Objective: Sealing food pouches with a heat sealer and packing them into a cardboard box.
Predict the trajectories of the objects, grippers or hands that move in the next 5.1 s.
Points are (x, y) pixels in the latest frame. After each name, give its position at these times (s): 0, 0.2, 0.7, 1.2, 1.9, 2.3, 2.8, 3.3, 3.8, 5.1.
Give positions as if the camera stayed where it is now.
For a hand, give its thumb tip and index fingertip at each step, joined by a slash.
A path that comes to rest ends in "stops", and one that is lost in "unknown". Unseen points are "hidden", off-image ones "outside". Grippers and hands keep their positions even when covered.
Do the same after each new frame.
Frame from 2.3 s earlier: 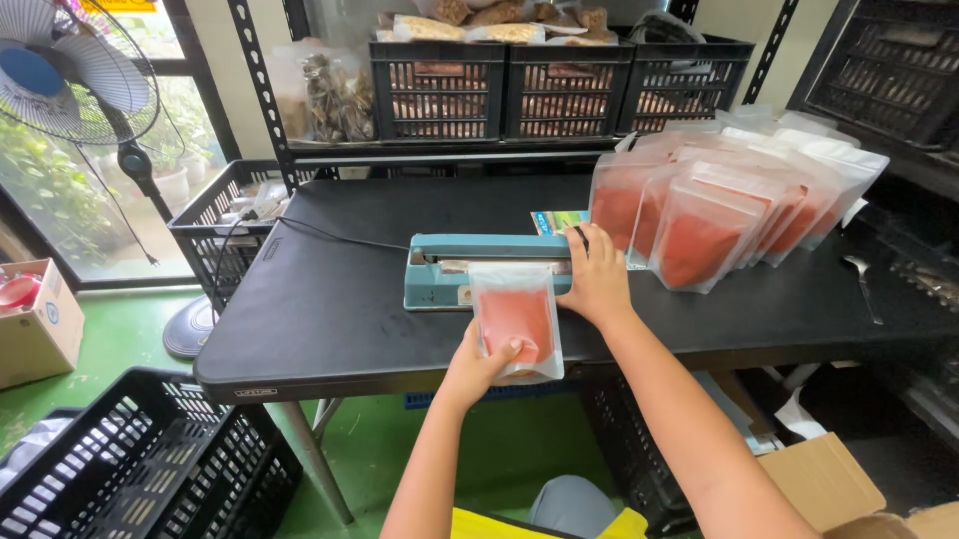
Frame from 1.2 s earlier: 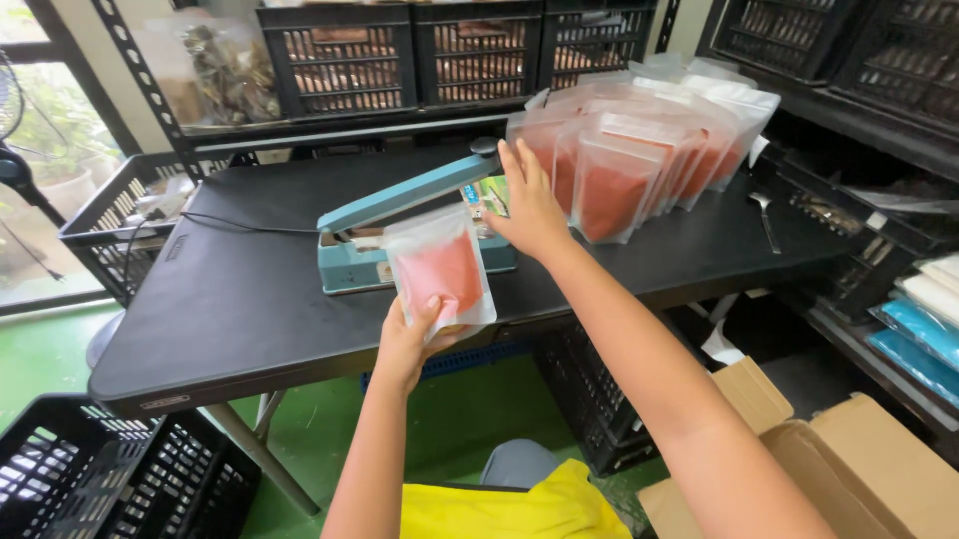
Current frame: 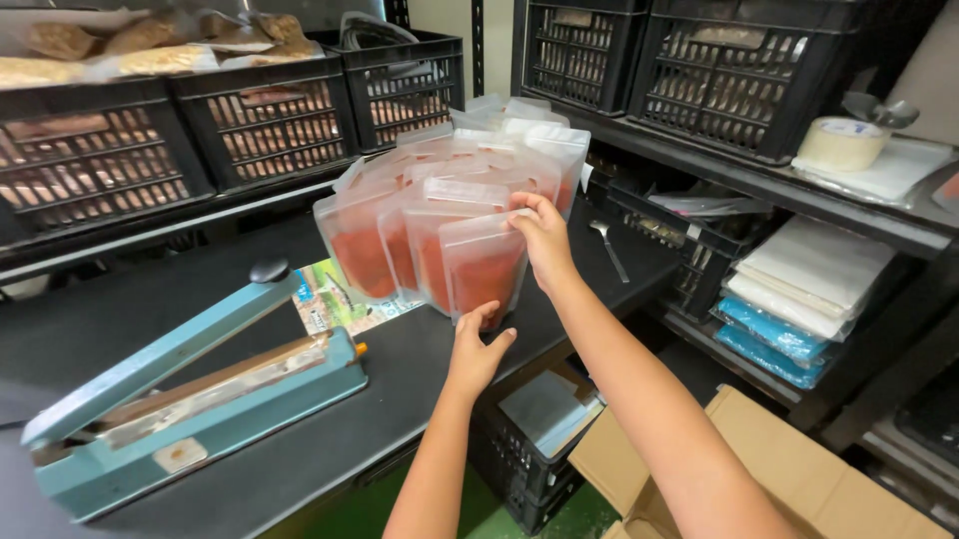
left hand: (514, 330)/(497, 303) (521, 323)/(493, 290) (499, 323)/(486, 291) (404, 361)/(395, 332) outside outside outside outside outside outside
right hand: (511, 217)/(514, 195) (512, 212)/(524, 187) (493, 239)/(530, 175) (397, 318)/(407, 260) outside outside outside outside outside outside

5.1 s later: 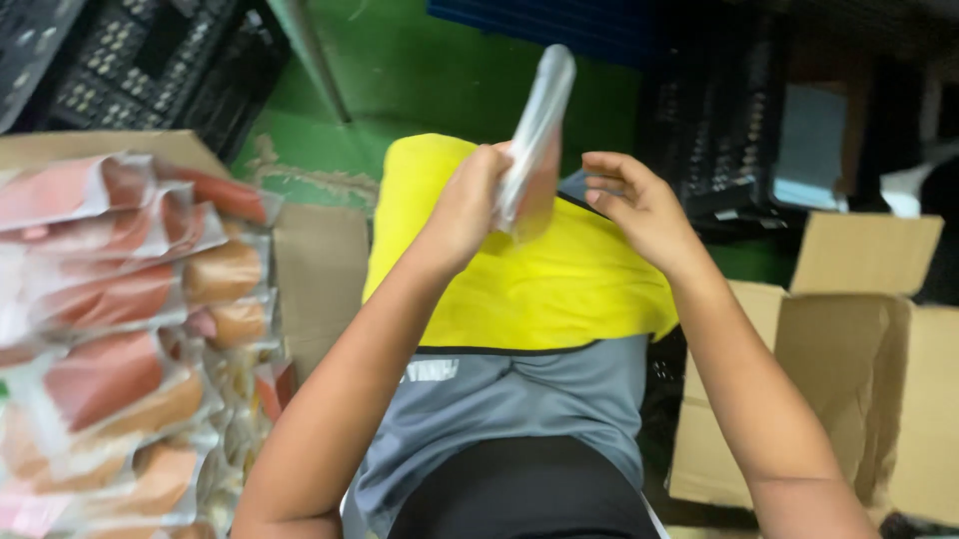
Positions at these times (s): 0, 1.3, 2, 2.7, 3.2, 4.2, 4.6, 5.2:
clear pouch of red powder: (535, 145) (594, 216) (596, 220) (585, 233) (598, 270) stops
yellow cloth: (517, 269) (501, 260) (477, 255) (479, 251) (484, 254) stops
left hand: (517, 159)/(538, 172) (651, 274)/(633, 271) (649, 287)/(625, 282) (664, 257)/(653, 250) (641, 217)/(635, 220) stops
right hand: (589, 197)/(588, 158) (627, 256)/(619, 244) (642, 249)/(639, 259) (661, 227)/(658, 211) (648, 244)/(652, 211) (652, 228)/(644, 216) (650, 241)/(649, 218) (631, 246)/(638, 218)

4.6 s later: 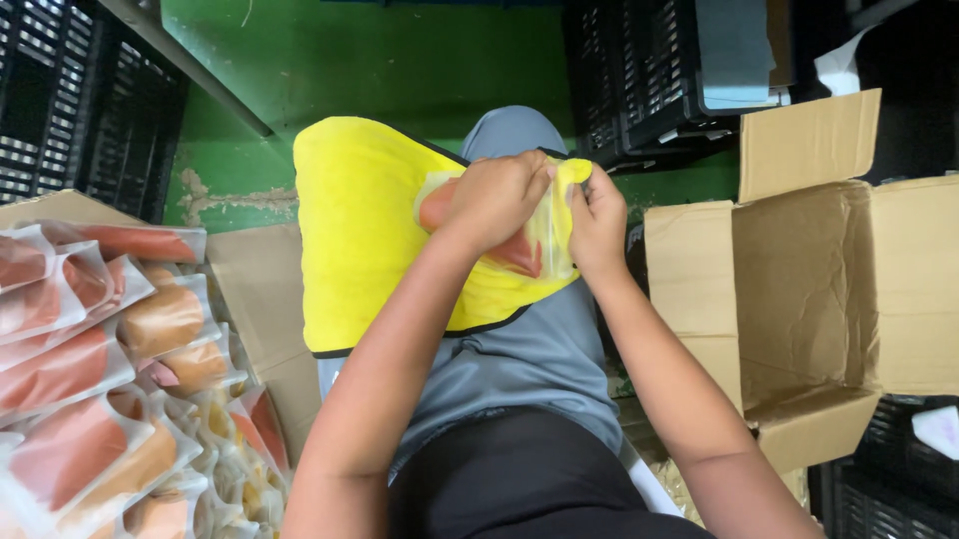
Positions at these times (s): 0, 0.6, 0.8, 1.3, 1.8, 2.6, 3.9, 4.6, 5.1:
clear pouch of red powder: (512, 240) (507, 239) (511, 235) (478, 136) (525, 228) (503, 235) (494, 244) (498, 238) (499, 246)
left hand: (550, 171)/(542, 180) (549, 167)/(547, 175) (549, 160)/(544, 173) (552, 151)/(542, 152) (559, 180)/(550, 165) (556, 182)/(534, 197) (538, 180)/(513, 204) (529, 171)/(521, 197) (530, 179)/(523, 203)
right hand: (578, 187)/(571, 163) (555, 197)/(557, 167) (546, 228)/(536, 194) (565, 183)/(552, 162) (589, 213)/(594, 149) (557, 219)/(556, 189) (547, 209)/(553, 177) (596, 187)/(577, 182) (549, 182)/(541, 181)

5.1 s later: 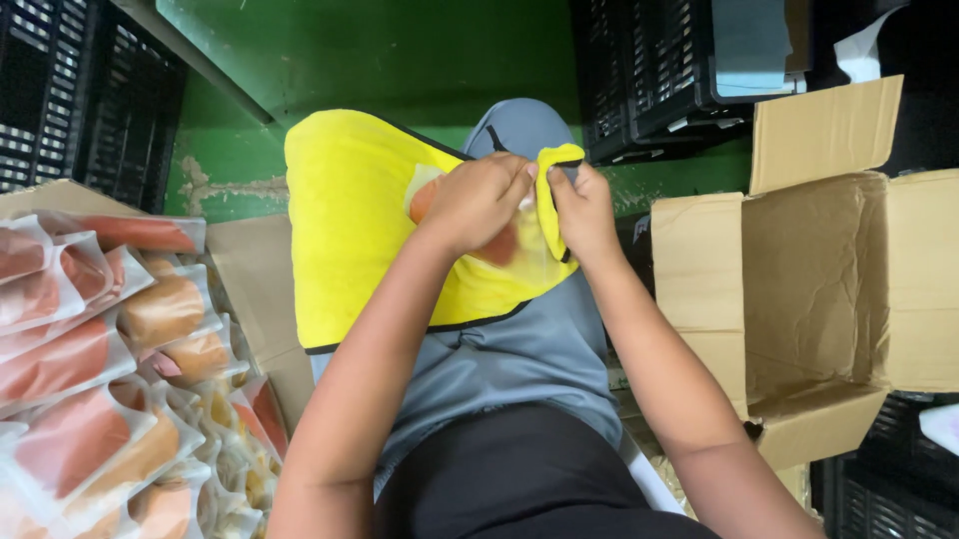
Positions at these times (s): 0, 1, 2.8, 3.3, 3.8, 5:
clear pouch of red powder: (499, 240) (505, 189) (513, 51) outside outside outside
yellow cloth: (390, 232) (610, 133) stops
left hand: (532, 170)/(524, 195) (473, 161)/(487, 178) (518, 175)/(484, 135) outside outside outside
right hand: (552, 172)/(544, 172) (663, 186)/(670, 128) outside outside unknown

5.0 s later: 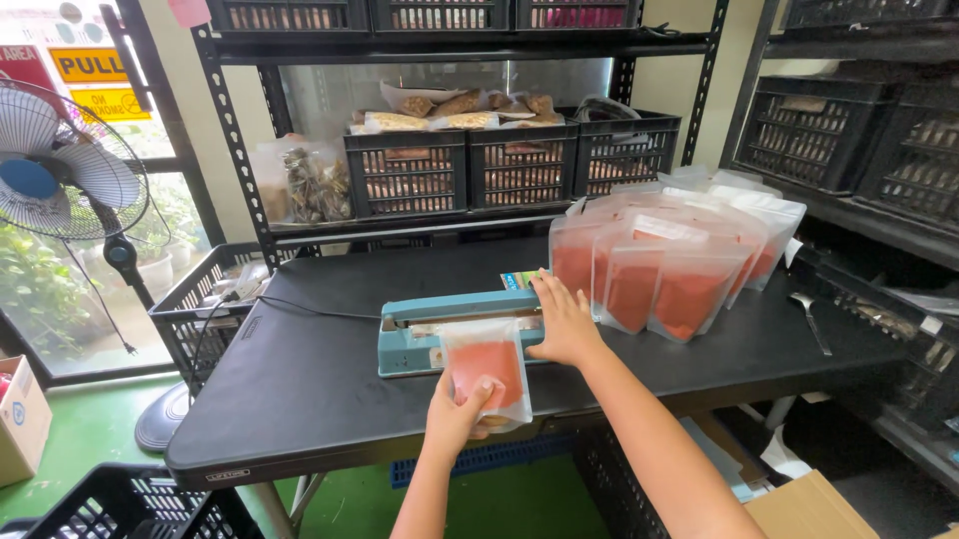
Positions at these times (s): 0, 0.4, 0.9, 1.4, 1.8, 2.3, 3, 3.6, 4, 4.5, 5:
clear pouch of red powder: (485, 374) (487, 373) (486, 376) (484, 375) (485, 380) (485, 379) (485, 375) (583, 353) (666, 327) (690, 312) (703, 304)
left hand: (488, 381)/(465, 359) (490, 385)/(469, 364) (488, 388)/(460, 364) (487, 390)/(462, 370) (488, 392)/(472, 378) (496, 389)/(462, 378) (493, 382)/(465, 380) (594, 388)/(560, 354) (671, 363)/(642, 328) (666, 362)/(636, 319) (577, 366)/(558, 338)
right hand: (532, 354)/(534, 277) (526, 358)/(535, 279) (528, 361)/(537, 281) (516, 354)/(535, 286) (517, 352)/(535, 287) (518, 352)/(535, 286) (532, 357)/(532, 278) (587, 262)/(584, 253) (680, 262)/(688, 267) (711, 260)/(709, 262) (620, 300)/(615, 285)

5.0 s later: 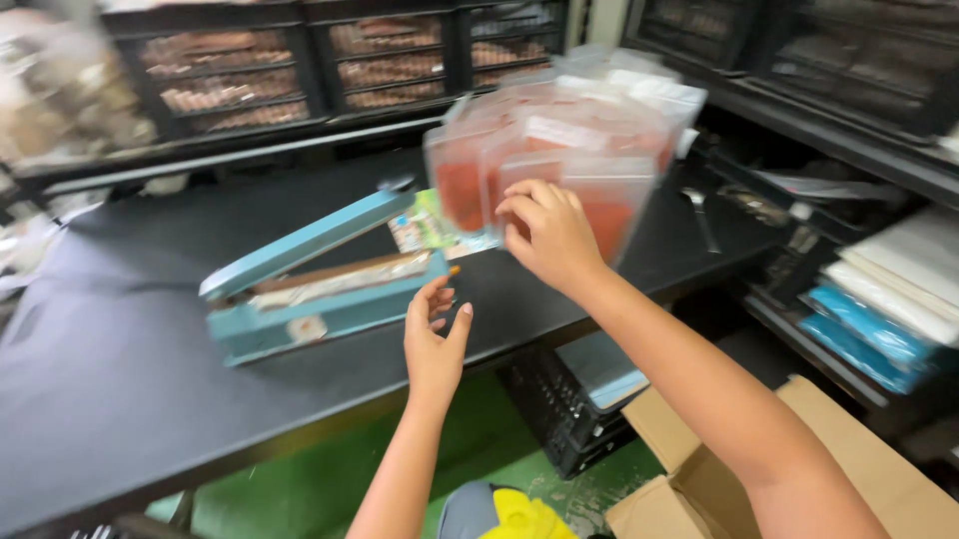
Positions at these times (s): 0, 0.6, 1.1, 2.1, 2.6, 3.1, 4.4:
left hand: (469, 312)/(445, 282) (195, 491)/(152, 470) outside outside outside outside outside
right hand: (511, 230)/(503, 213) (222, 412)/(194, 399) outside outside outside outside outside

